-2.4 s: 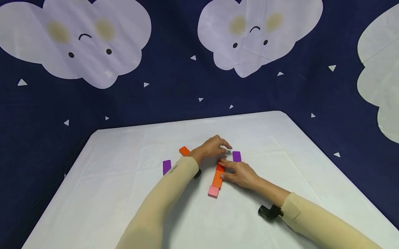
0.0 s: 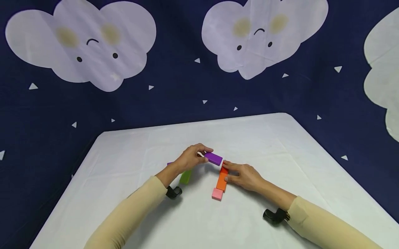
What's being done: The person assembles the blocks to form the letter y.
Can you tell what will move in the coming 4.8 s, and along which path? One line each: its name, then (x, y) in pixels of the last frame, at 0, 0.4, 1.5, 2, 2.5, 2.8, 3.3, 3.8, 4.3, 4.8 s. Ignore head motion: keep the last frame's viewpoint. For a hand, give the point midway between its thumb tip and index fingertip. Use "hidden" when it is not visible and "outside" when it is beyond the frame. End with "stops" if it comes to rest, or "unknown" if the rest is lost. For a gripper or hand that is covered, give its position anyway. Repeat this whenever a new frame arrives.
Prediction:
purple rectangular block: (214, 159) (205, 174) (203, 188) stops
left hand: (210, 156) (202, 171) (199, 186) (200, 187) stops

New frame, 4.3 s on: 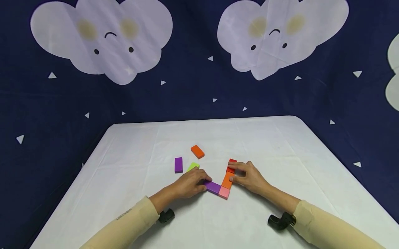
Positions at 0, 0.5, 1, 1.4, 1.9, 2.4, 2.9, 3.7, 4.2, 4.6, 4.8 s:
left hand: (209, 185) (210, 185) (209, 185) (209, 185) (209, 185) (203, 171) (185, 158) (180, 162) stops

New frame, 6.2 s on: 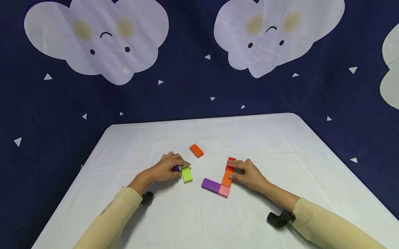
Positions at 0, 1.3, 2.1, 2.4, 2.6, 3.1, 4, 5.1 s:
lime green block: (186, 174) (189, 172) (195, 178) stops
left hand: (186, 170) (187, 171) (193, 176) (194, 176) (194, 176) (194, 178) (194, 175) (198, 149)

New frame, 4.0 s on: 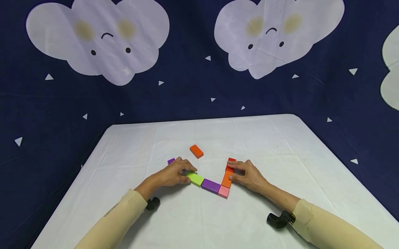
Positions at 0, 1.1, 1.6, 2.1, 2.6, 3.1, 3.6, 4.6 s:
orange rectangular block: (196, 151) (197, 151) (197, 150) (197, 151) (204, 163) (214, 194) (216, 209) (220, 207)
left hand: (194, 176) (198, 150) (197, 152) (197, 151) (205, 164) (215, 195) (219, 210) (222, 209)

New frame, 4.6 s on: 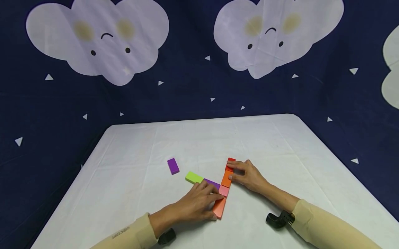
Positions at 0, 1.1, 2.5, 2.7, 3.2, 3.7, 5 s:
left hand: (221, 208) (221, 207) (176, 161) (173, 162) (174, 165) (173, 166) (178, 168)

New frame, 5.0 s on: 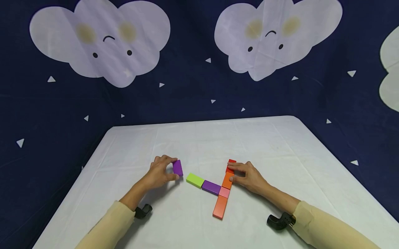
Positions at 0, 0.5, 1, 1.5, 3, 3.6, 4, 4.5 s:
purple rectangular block: (178, 168) (192, 189) (203, 221) (208, 235) (212, 231) stops
left hand: (179, 169) (194, 190) (205, 221) (209, 235) (214, 231) stops

